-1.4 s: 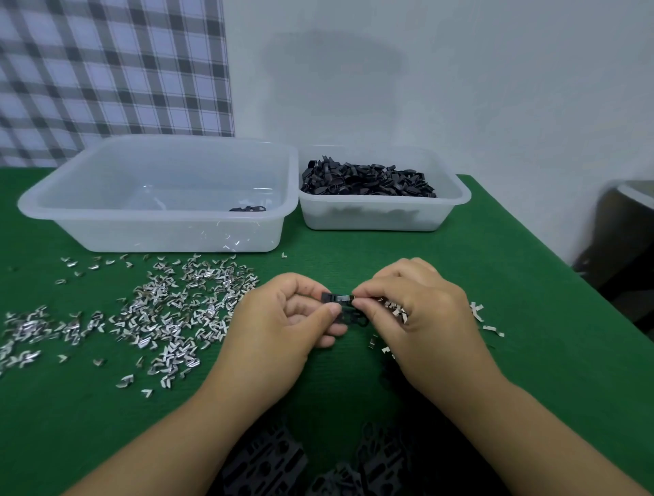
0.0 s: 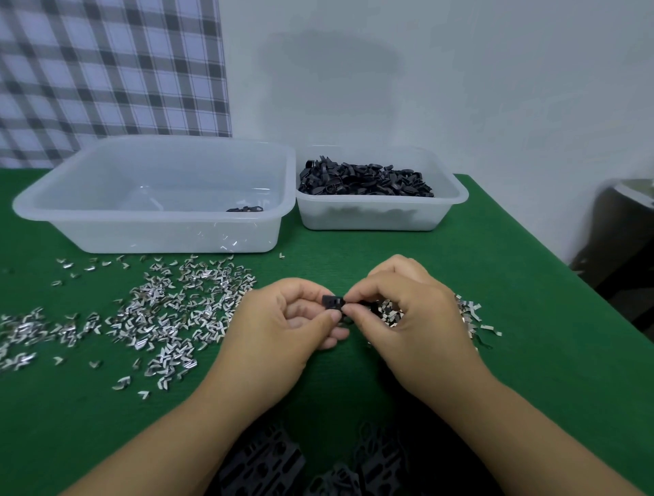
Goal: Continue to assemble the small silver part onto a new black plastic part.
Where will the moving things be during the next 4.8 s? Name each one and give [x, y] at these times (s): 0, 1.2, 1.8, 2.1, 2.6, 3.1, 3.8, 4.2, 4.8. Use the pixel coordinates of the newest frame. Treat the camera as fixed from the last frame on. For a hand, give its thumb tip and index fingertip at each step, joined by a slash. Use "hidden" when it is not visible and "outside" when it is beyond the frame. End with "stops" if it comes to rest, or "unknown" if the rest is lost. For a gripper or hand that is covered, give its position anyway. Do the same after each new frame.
black perforated plastic part: [336, 306] [338, 303] [338, 314] [329, 307] [333, 309] [348, 338] [344, 338] [345, 318] [341, 304]
small flat silver strip: [340, 302] [331, 294] [334, 306] [324, 299] [328, 300] hidden hidden hidden [334, 295]
small flat silver strip: hidden hidden hidden hidden [362, 325] [354, 306] [353, 314] [357, 301] [352, 295]
left hand: [339, 317]/[341, 310] [326, 306]/[333, 290] [328, 314]/[346, 300] [319, 308]/[333, 295] [320, 308]/[335, 293] [346, 312]/[351, 319] [347, 312]/[350, 321] [328, 303]/[344, 294] [322, 301]/[338, 285]
right hand: [346, 306]/[346, 304] [359, 342]/[349, 337] [367, 309]/[358, 312] [359, 324]/[353, 326] [360, 318]/[370, 333] [362, 293]/[359, 301] [353, 303]/[358, 317] [362, 301]/[365, 308] [365, 290]/[367, 294]

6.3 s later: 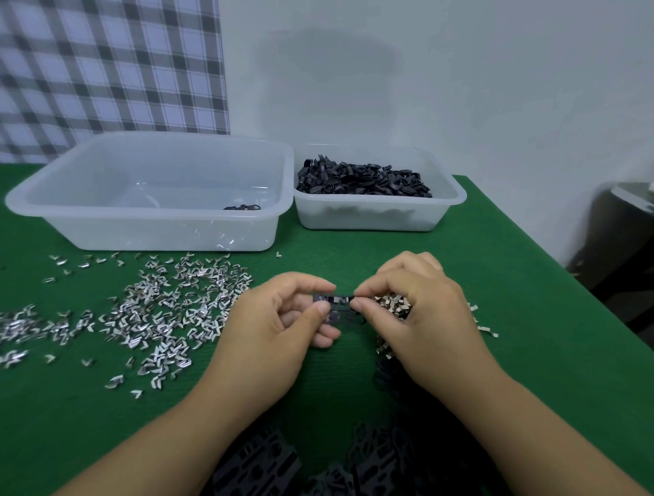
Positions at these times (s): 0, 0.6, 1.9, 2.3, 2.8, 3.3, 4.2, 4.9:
black perforated plastic part: [339, 308] [337, 305] [270, 232] [308, 268] [312, 275] [316, 279] [324, 284] [337, 301]
small flat silver strip: [331, 300] hidden hidden [298, 262] [303, 268] [307, 272] [317, 277] hidden
small flat silver strip: [347, 300] [339, 299] [274, 221] [313, 259] [317, 265] [322, 269] [333, 277] hidden
bunch of bent silver clips: hidden [227, 290] [247, 346] [310, 363] stops
small bent silver clip: hidden hidden hidden hidden hidden [356, 325] [358, 301] [341, 296]
left hand: [325, 305]/[339, 292] [326, 310]/[341, 292] [257, 244]/[253, 227] [292, 277]/[294, 260] [296, 281]/[300, 265] [298, 284]/[302, 266] [307, 287]/[310, 267] [336, 310]/[331, 305]
right hand: [352, 301]/[354, 300] [351, 299]/[350, 303] [280, 336]/[247, 319] [342, 324]/[322, 316] [323, 355]/[306, 342] [357, 322]/[341, 313] [359, 303]/[364, 305] [342, 300]/[345, 295]

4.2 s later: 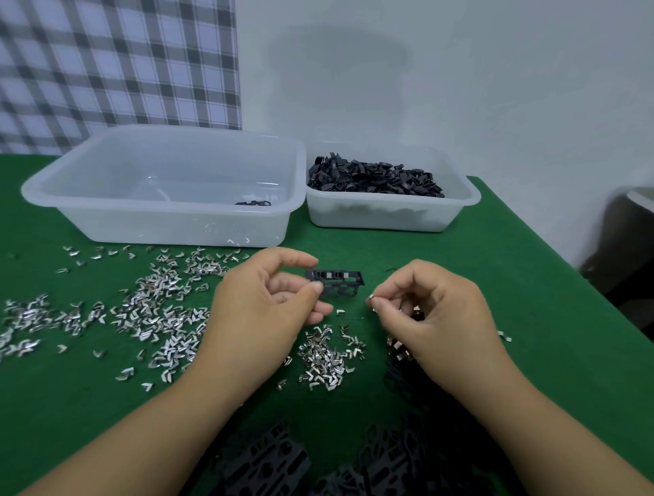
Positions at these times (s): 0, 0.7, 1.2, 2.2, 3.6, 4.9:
black perforated plastic part: [336, 282] [349, 300] [351, 302] [354, 303] [336, 286] [347, 294]
small bent silver clip: [370, 301] [354, 295] [351, 295] hidden [325, 279] [341, 287]
small bent silver clip: hidden hidden hidden hidden [352, 322] [363, 290]
left hand: [318, 285]/[322, 265] [348, 309]/[343, 304] [348, 307]/[348, 305] [345, 309]/[341, 284] [317, 288]/[308, 268] [335, 298]/[334, 284]
right hand: [371, 303]/[376, 305] [355, 299]/[358, 294] [356, 298]/[353, 295] [346, 306]/[336, 305] [357, 324]/[353, 325] [369, 292]/[361, 288]

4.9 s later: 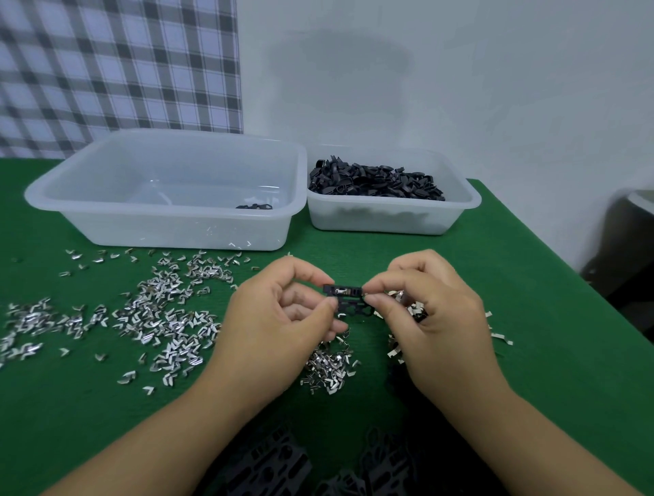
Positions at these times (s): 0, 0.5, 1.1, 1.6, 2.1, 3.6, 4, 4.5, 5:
black perforated plastic part: [347, 298] [348, 303] [351, 305] [349, 310] [351, 312] [344, 304] [334, 293] stops
small white tub of black pieces: [388, 192] [388, 192] [388, 192] [386, 188] [382, 193] [394, 217] stops
small bent silver clip: [341, 290] hidden hidden [337, 298] [337, 298] [331, 290] [319, 283] stops
small bent silver clip: [364, 294] [351, 296] [350, 302] [353, 300] [354, 300] [347, 292] [338, 283] stops
small black plastic cap: hidden hidden hidden hidden hidden [370, 188] [372, 276] [367, 285] [363, 288]
left hand: [335, 302]/[335, 287] [341, 308]/[340, 297] [338, 310]/[348, 293] [328, 308]/[331, 297] [329, 312]/[331, 299] [323, 301]/[325, 286] [316, 293]/[316, 283] stops
right hand: [369, 295]/[361, 291] [364, 295]/[363, 292] [356, 306]/[347, 302] [382, 176]/[357, 172] [355, 198]/[355, 199] [369, 193]/[364, 181] [364, 289]/[363, 267] [365, 291]/[360, 278] [360, 291]/[352, 287]

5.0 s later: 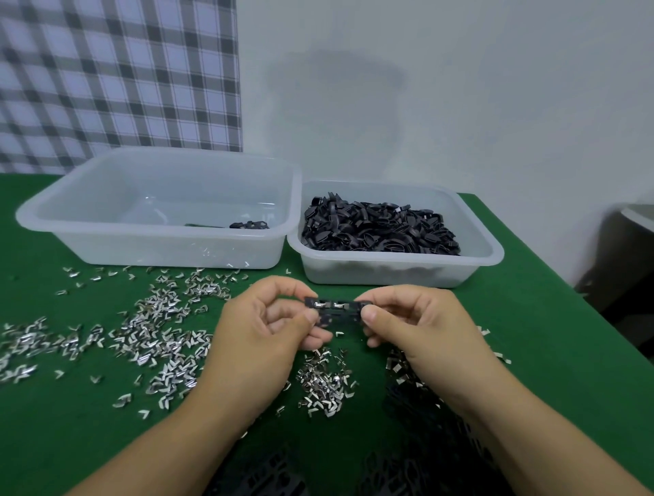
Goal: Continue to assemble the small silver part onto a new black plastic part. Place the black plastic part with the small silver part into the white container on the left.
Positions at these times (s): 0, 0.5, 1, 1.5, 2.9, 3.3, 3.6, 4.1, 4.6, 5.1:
black perforated plastic part: [335, 312] [258, 172] [253, 224] stops
black perforated plastic part: hidden hidden hidden [395, 393] [340, 310] [338, 312] [338, 312] [332, 316] [350, 343] [351, 350]
small flat silver strip: hidden hidden hidden hidden hidden [380, 325] [374, 328] [364, 328] [351, 327] [350, 329]
left hand: [314, 312]/[318, 299] [293, 306]/[311, 292] [330, 306]/[332, 312] [338, 328]/[342, 339] [333, 318]/[329, 286] [332, 315]/[329, 299] [333, 317]/[330, 300] [324, 319]/[330, 298] [351, 335]/[358, 329] [348, 333]/[354, 328]
right hand: [359, 311]/[351, 307] [274, 158]/[269, 155] [334, 320]/[321, 314] [377, 405]/[371, 374] [365, 308]/[365, 299] [383, 322]/[379, 323] [368, 327]/[371, 334] [368, 318]/[372, 316] [351, 324]/[357, 331] [350, 336]/[352, 330]

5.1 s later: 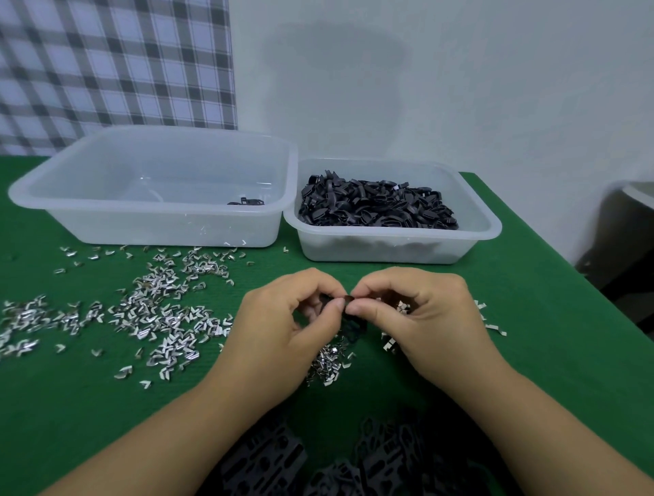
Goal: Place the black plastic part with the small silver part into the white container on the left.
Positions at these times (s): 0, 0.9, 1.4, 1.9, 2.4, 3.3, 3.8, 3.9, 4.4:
black perforated plastic part: [347, 321] [342, 316] [341, 292] [341, 295] [338, 295] [343, 289] stops
small flat silver strip: [346, 301] [348, 292] [348, 287] [345, 288] [345, 290] [337, 284] stops
left hand: [344, 305]/[350, 300] [334, 296]/[343, 293] [327, 299]/[337, 275] [332, 304]/[342, 283] [333, 306]/[344, 293] [322, 297]/[335, 281] stops
right hand: [346, 307]/[348, 302] [353, 295]/[354, 288] [364, 283]/[363, 282] [359, 287]/[362, 286] [348, 296]/[351, 295] [376, 294]/[377, 298] [383, 286]/[384, 299] [388, 281]/[380, 285] [371, 290]/[367, 291]

